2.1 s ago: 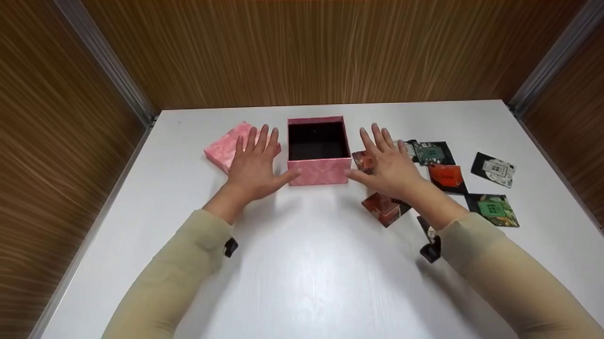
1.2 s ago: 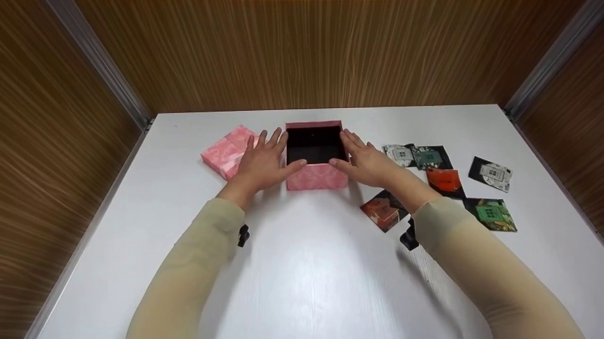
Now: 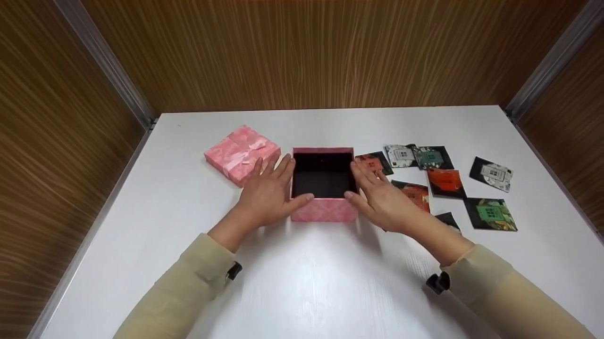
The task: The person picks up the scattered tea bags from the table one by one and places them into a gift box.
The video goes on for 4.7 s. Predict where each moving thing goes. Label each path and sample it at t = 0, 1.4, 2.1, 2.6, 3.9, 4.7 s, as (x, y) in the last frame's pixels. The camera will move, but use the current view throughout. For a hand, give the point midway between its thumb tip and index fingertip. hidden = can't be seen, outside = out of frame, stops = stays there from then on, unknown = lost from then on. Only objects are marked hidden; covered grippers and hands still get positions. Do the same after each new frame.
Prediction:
open pink gift box: (324, 185) (327, 208) stops
white and black tea bag: (491, 174) (491, 174) (491, 174) (491, 174) (490, 178) (422, 151)
left hand: (308, 175) (307, 194) stops
right hand: (354, 176) (359, 204) (436, 150) (477, 148) (488, 164) (428, 130)

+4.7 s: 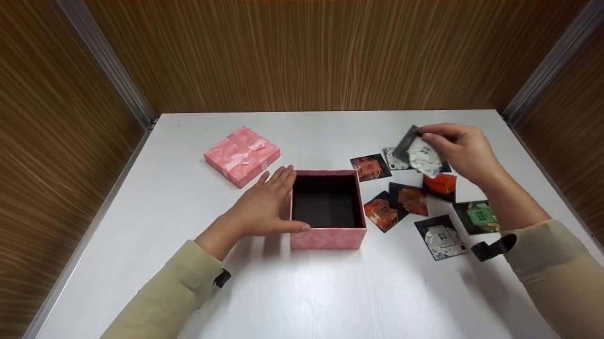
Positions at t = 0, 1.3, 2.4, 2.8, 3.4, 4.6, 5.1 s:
white and black tea bag: (420, 153) (319, 194) (308, 207) (312, 211) stops
right hand: (426, 132) (329, 188) (318, 199) (333, 181) (446, 149) (471, 208) (473, 206)

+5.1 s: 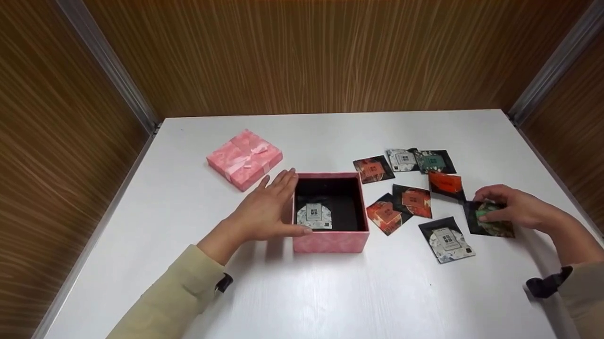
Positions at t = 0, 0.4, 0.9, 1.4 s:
bright green tea bag: (489, 218) (497, 217) (495, 198) (452, 179)
right hand: (479, 208) (492, 201) (495, 181) (465, 163)

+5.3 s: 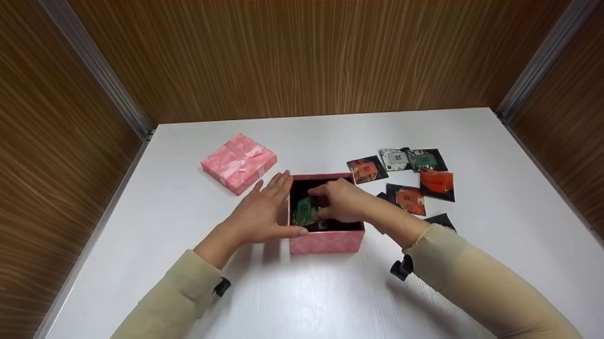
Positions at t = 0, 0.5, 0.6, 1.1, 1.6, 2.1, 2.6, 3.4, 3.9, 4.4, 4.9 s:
bright red-orange tea bag: (437, 185) (437, 185) (437, 185) (437, 185) (437, 185) (435, 181) (435, 182) (437, 180) (444, 175) (436, 160) (398, 158)
right hand: (317, 202) (353, 163) (372, 152) (440, 155) (450, 170) (449, 176) (447, 179) (449, 174) (457, 168) (450, 155) (415, 154)

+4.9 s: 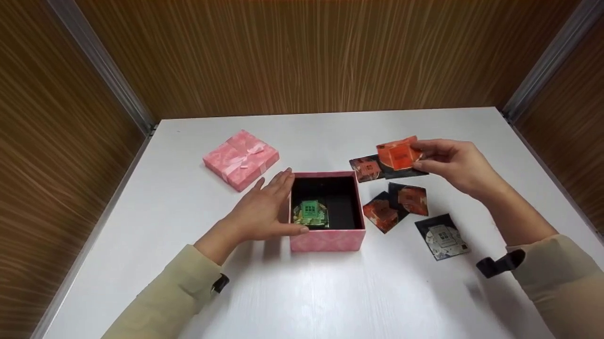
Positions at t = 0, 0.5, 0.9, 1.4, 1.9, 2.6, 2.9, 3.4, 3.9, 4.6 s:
bright red-orange tea bag: (401, 157) (371, 165) (354, 173) (330, 188) (320, 190) (316, 196) (313, 200) (310, 204) stops
right hand: (419, 153) (387, 160) (370, 169) (347, 185) (333, 190) (324, 197) (323, 201) (323, 207) (323, 200) (391, 145)

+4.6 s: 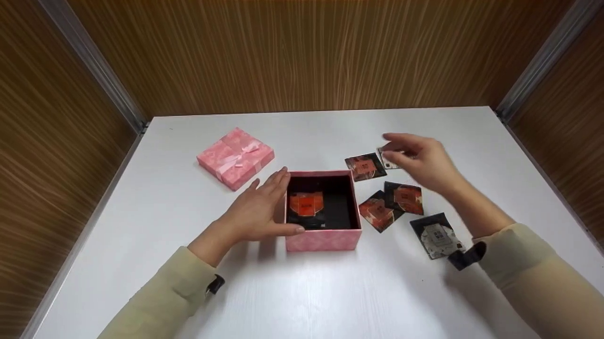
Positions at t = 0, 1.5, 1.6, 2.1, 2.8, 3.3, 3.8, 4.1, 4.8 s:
dark teal green tea bag: hidden (424, 157) (424, 157) (419, 159) (422, 169) (433, 171) (442, 170) (441, 157) (391, 160)
right hand: (387, 144) (435, 148) (435, 148) (433, 151) (432, 165) (446, 166) (454, 159) (450, 153) (403, 154)

